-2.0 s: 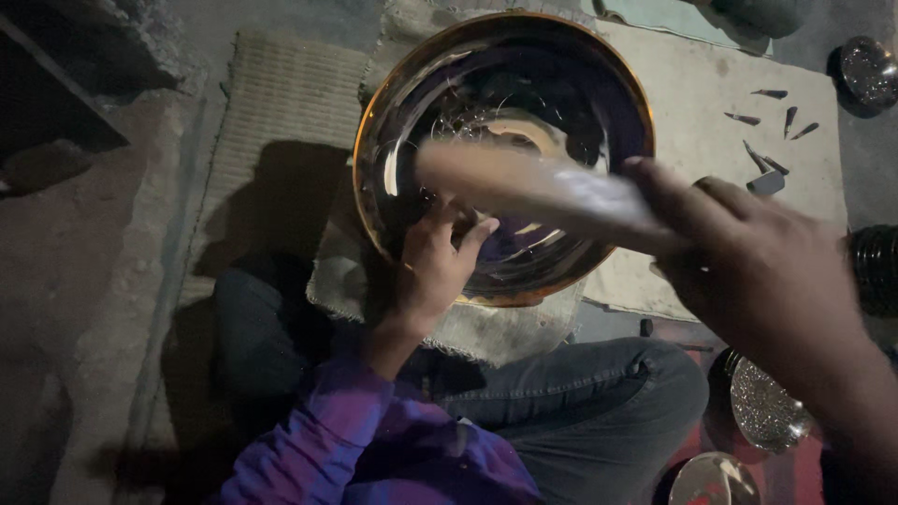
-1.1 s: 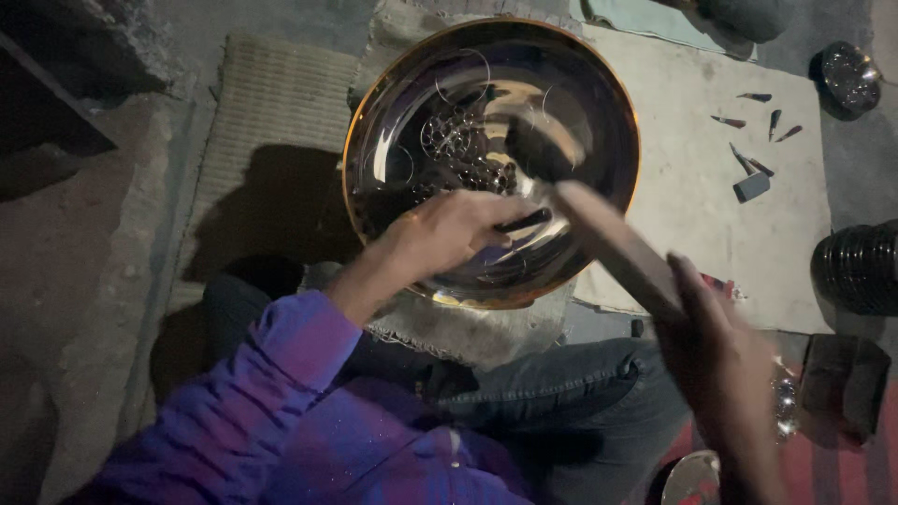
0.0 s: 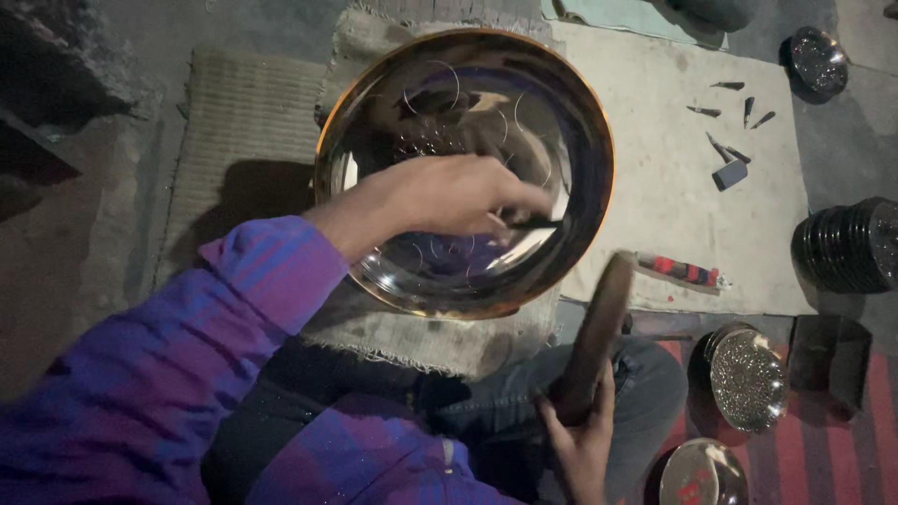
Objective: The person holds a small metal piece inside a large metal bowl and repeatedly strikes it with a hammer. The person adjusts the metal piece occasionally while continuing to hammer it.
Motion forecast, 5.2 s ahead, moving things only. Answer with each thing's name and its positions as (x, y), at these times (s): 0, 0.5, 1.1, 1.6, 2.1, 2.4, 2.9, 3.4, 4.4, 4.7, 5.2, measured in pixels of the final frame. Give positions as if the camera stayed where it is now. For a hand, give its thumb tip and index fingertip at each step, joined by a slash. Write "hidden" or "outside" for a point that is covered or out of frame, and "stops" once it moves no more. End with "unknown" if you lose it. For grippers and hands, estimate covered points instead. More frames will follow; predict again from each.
wooden striking stick: (595, 337) (588, 329) (583, 316) (717, 305) (583, 245) (649, 223) (570, 225) (579, 216) (558, 219) (592, 196) (557, 196)
small dark metal chisel: (533, 223) (538, 253) (530, 242) (516, 224) (493, 217) (484, 208) (474, 210) (480, 205) (455, 218) (443, 194) (440, 219)
left hand: (504, 247)/(554, 220) (500, 256)/(550, 247) (504, 246)/(547, 235) (495, 234)/(531, 209) (486, 231)/(501, 205) (477, 231)/(490, 195) (477, 233)/(480, 200) (478, 230)/(491, 185) (473, 232)/(472, 199) (473, 206)/(451, 172) (478, 215)/(455, 185)
right hand: (540, 398)/(598, 354) (543, 391)/(601, 351) (556, 373)/(610, 330) (599, 344)/(657, 307) (611, 307)/(652, 246) (613, 285)/(639, 225) (624, 287)/(625, 214) (622, 276)/(631, 216) (628, 275)/(632, 206) (653, 248)/(653, 194) (659, 213)/(633, 152)

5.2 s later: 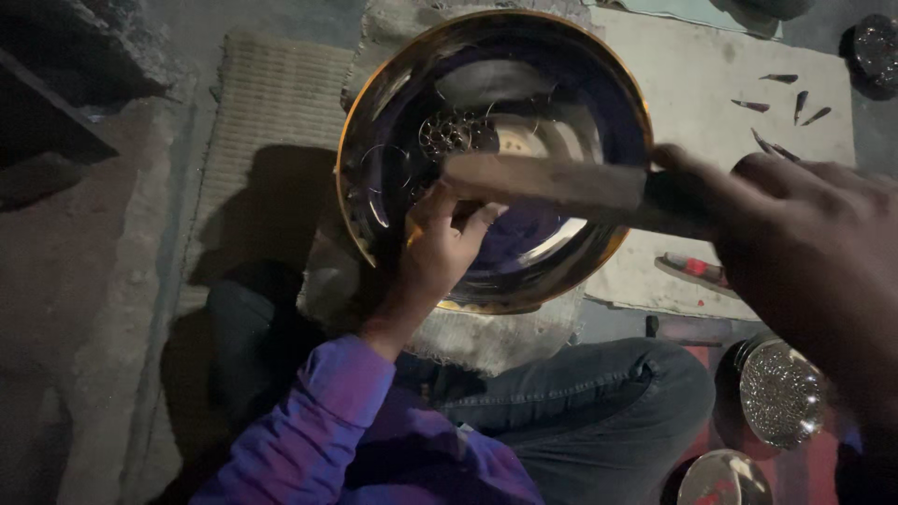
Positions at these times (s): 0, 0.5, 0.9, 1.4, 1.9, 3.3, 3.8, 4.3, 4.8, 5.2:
wooden striking stick: (589, 192) (647, 164) (728, 245) (667, 303) (718, 286) (554, 209) (498, 205) (609, 196) (629, 314) (701, 341)
small dark metal chisel: (464, 212) (509, 191) (521, 176) (561, 230) (558, 211) (450, 233) (452, 217) (456, 200) (550, 221) (547, 231)
left hand: (504, 209)/(482, 178) (522, 212)/(525, 165) (536, 194)/(547, 152) (533, 235)/(581, 221) (527, 213)/(567, 200) (477, 218)/(458, 202) (463, 217)/(457, 204) (491, 199)/(470, 184) (520, 230)/(561, 208) (516, 229)/(561, 221)
right hand: (701, 215)/(676, 148) (682, 238)/(701, 162) (678, 326)/(722, 275) (596, 365)/(657, 325) (625, 329)/(679, 294) (679, 239)/(632, 166) (651, 225)/(598, 146) (722, 244)/(699, 175) (598, 389)/(642, 339) (593, 345)/(655, 328)

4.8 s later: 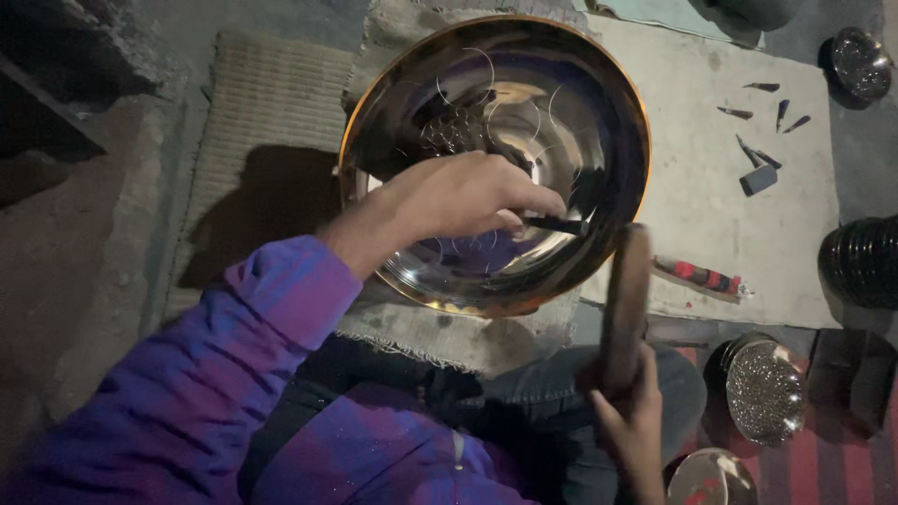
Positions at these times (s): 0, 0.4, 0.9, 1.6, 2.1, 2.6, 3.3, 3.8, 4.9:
wooden striking stick: (624, 316) (696, 342) (632, 267) (583, 189) (654, 262) (736, 317) (614, 350) (614, 292) (627, 224)
small dark metal chisel: (551, 223) (549, 234) (538, 210) (470, 197) (516, 199) (543, 224) (544, 264) (527, 221) (497, 195)
left hand: (522, 232)/(563, 210) (518, 231)/(563, 224) (511, 216)/(553, 195) (489, 215)/(477, 180) (509, 221)/(525, 196) (520, 238)/(560, 212) (506, 253)/(554, 255) (504, 225)/(551, 208) (501, 213)/(516, 182)
right hand: (594, 390)/(638, 340) (590, 347)/(652, 330) (624, 321)/(665, 286) (648, 256)/(659, 173) (640, 334)/(680, 276) (616, 349)/(680, 333) (565, 361)/(617, 346) (599, 343)/(642, 307) (654, 287)/(680, 233)

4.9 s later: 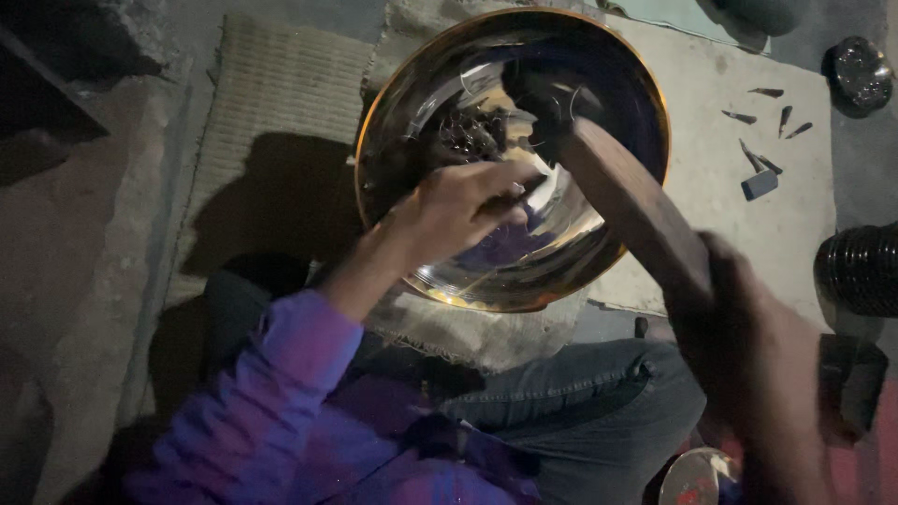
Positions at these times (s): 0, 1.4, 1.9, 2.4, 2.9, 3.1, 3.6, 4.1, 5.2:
wooden striking stick: (648, 224) (629, 344) (663, 267) (588, 218) (627, 249) (614, 250) (656, 259) (646, 272) (669, 259)
small dark metal chisel: (516, 191) (554, 257) (529, 212) (476, 210) (527, 209) (528, 207) (539, 219) (523, 201) (474, 157)
left hand: (520, 209)/(536, 179) (522, 244)/(562, 250) (501, 224)/(543, 195) (498, 218)/(502, 179) (521, 229)/(545, 188) (511, 229)/(545, 195) (520, 241)/(560, 206) (522, 220)/(543, 182) (499, 188)/(486, 142)
right hand: (673, 288)/(702, 235) (574, 364)/(631, 338) (631, 317)/(684, 277) (678, 279)/(664, 222) (628, 315)/(668, 259) (623, 320)/(658, 267) (628, 319)/(685, 270) (638, 329)/(683, 283) (658, 330)/(703, 274)

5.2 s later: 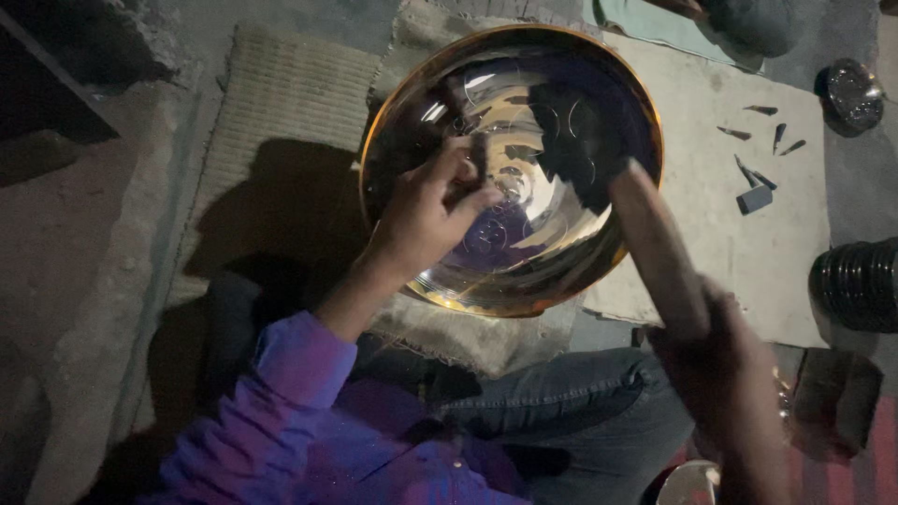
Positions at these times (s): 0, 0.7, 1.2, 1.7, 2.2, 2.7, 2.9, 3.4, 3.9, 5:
wooden striking stick: (664, 264) (618, 212) (620, 240) (638, 308) (661, 250) (614, 180) (592, 207) (649, 196) (644, 255) (579, 158)
small dark metal chisel: (476, 161) (529, 194) (536, 213) (548, 237) (524, 198) (493, 194) (469, 204) (518, 206) (511, 201) (483, 196)
left hand: (499, 191)/(487, 147) (519, 213)/(540, 180) (515, 220)/(550, 208) (503, 234)/(551, 224) (511, 222)/(535, 179) (502, 211)/(496, 171) (491, 215)/(479, 189) (505, 226)/(530, 195) (516, 215)/(535, 185) (491, 219)/(487, 176)
right hand: (653, 333)/(696, 279) (648, 277)/(679, 221) (645, 301)/(668, 245) (601, 342)/(650, 299) (617, 307)/(666, 257) (668, 276)/(669, 189) (702, 260)/(663, 194) (657, 281)/(701, 200) (624, 311)/(681, 253) (642, 221)/(642, 148)

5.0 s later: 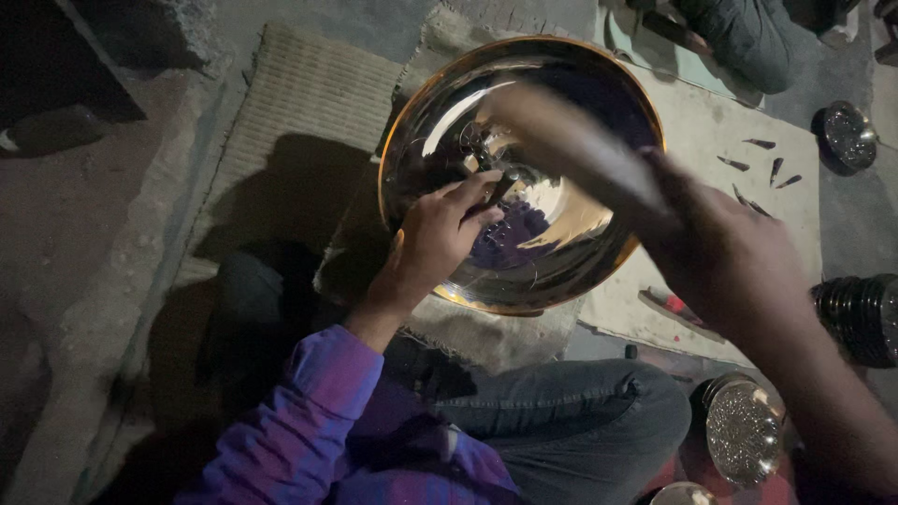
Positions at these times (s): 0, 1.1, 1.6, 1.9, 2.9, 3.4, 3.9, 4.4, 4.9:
wooden striking stick: (589, 161) (536, 191) (584, 205) (628, 196) (699, 301) (621, 337) (591, 287) (580, 221) (566, 204)
small dark metal chisel: (497, 192) (453, 221) (482, 213) (519, 210) (537, 233) (535, 252) (485, 205) (480, 216) (460, 215)
left hand: (502, 215)/(502, 174) (483, 220)/(461, 208) (501, 225)/(502, 195) (516, 230)/(534, 184) (516, 249)/(557, 217) (511, 250)/(551, 247) (496, 224)/(490, 178) (499, 226)/(500, 182) (478, 229)/(463, 197)
right hand: (645, 222)/(648, 155) (641, 235)/(616, 162) (684, 237)/(656, 177) (666, 265)/(682, 197) (622, 348)/(680, 320) (578, 371)/(615, 337) (609, 340)/(633, 292) (654, 289)/(649, 217) (641, 274)/(632, 186)

